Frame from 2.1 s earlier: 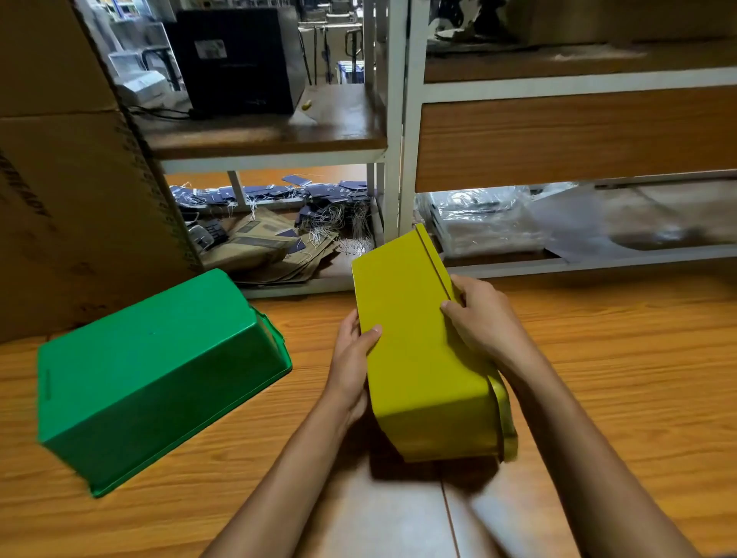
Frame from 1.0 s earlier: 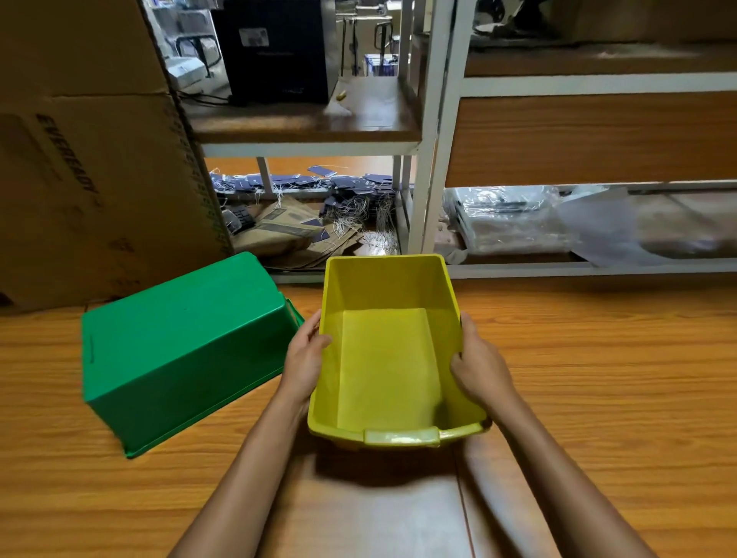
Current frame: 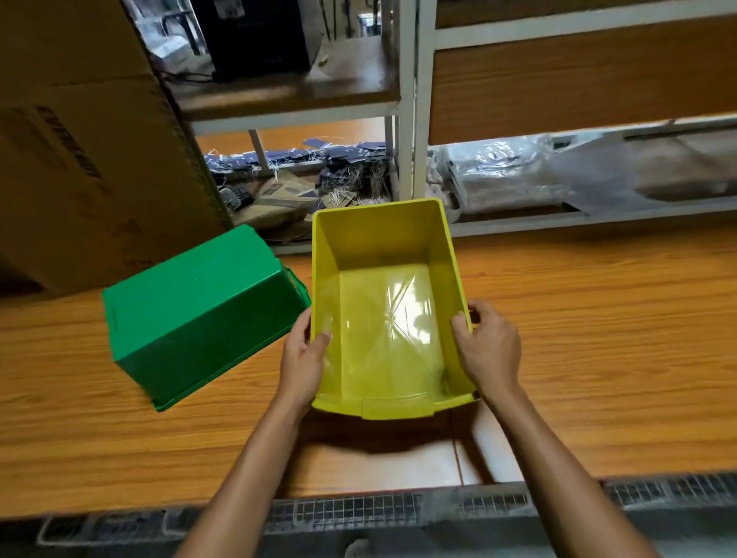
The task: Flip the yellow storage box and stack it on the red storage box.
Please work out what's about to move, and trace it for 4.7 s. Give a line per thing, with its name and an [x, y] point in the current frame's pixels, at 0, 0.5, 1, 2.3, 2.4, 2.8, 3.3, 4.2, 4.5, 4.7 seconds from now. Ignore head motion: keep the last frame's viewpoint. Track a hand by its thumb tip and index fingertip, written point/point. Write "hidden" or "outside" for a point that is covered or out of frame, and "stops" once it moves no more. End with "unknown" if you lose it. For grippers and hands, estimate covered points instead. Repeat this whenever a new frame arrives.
yellow storage box: [388, 311] [423, 322] [628, 444] outside outside outside outside outside outside outside
left hand: [330, 333]/[328, 306] [351, 324]/[350, 301] [529, 386]/[548, 365] outside outside outside outside outside outside outside
right hand: [460, 312]/[463, 304] [480, 349]/[483, 337] outside outside outside outside unknown

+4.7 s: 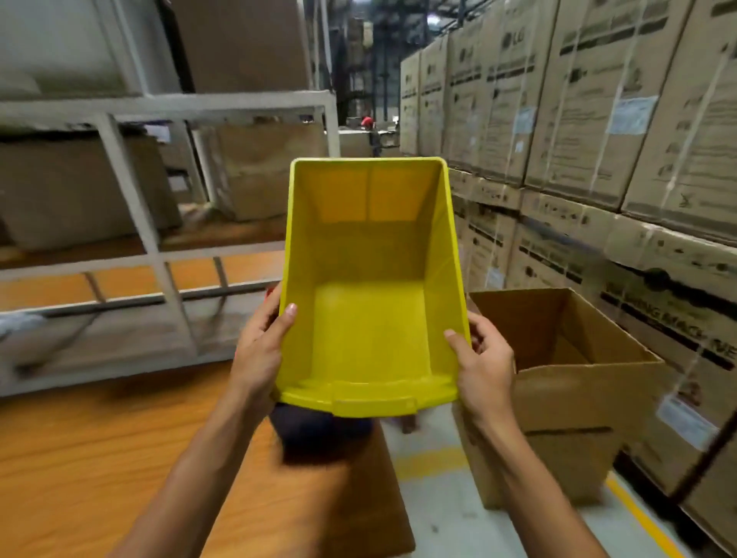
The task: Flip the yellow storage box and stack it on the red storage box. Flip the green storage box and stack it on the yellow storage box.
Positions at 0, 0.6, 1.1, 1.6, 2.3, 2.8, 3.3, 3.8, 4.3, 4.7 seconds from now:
yellow storage box: [370, 288] [315, 298] [313, 316] [319, 323] [308, 314] [308, 314] hidden hidden hidden hidden
left hand: [297, 304]/[301, 280] [263, 284]/[269, 280] [272, 289]/[273, 289] [288, 300]/[270, 279] [274, 342]/[255, 312] outside outside unknown
right hand: [450, 331]/[448, 313] [360, 273]/[358, 277] [336, 292]/[345, 281] [325, 304]/[336, 282] [318, 326]/[318, 303] outside/[166, 530] outside outside unknown

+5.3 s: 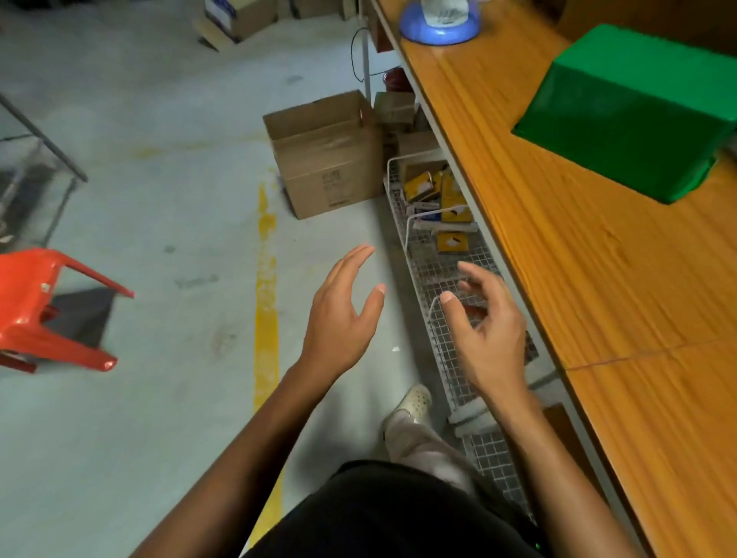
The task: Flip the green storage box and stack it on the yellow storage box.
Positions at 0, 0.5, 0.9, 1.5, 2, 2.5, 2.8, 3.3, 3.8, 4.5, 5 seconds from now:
green storage box: [628, 109] [628, 109] [628, 109] [623, 115] [604, 139] [617, 129] [607, 118] [591, 94] [558, 96] [560, 105] [563, 171]
left hand: [379, 284]/[370, 247] [477, 76]/[477, 50] [547, 31]/[562, 12] [659, 41]/[672, 39] [616, 68]/[610, 76] [625, 58]/[626, 80] [607, 46]/[610, 54] [629, 4]/[640, 12] [549, 22]/[572, 20] [553, 29]/[568, 32] [592, 72]/[608, 83]
right hand: [448, 293]/[458, 260] [524, 100]/[538, 81] [580, 58]/[602, 52] [609, 61]/[645, 82] [633, 94]/[701, 104] [686, 7]/outside [642, 3]/[666, 1] outside [589, 74]/[633, 48] [566, 78]/[581, 96] [536, 124]/[566, 140]

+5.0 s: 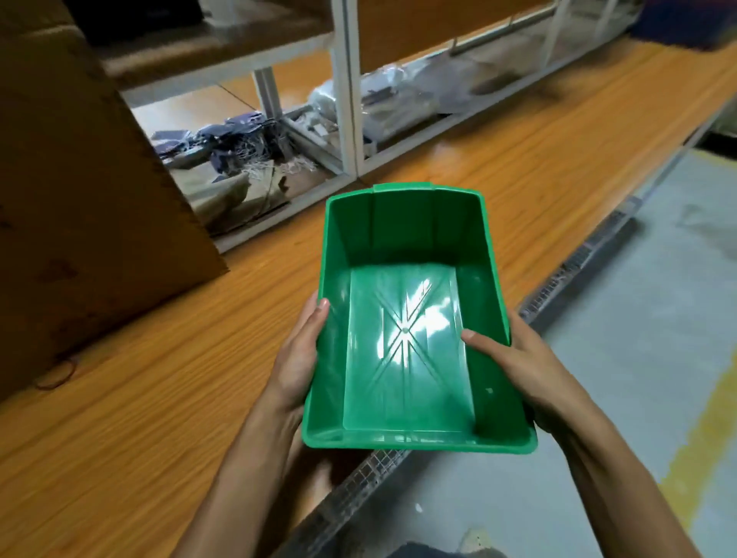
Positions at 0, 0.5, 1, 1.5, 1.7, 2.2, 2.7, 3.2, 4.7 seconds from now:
green storage box: [412, 320] [731, 337] outside outside outside outside outside outside outside
left hand: [329, 305]/[343, 289] [644, 284]/[646, 276] outside outside outside outside outside outside outside
right hand: [458, 332]/[463, 302] outside outside outside outside outside outside outside outside

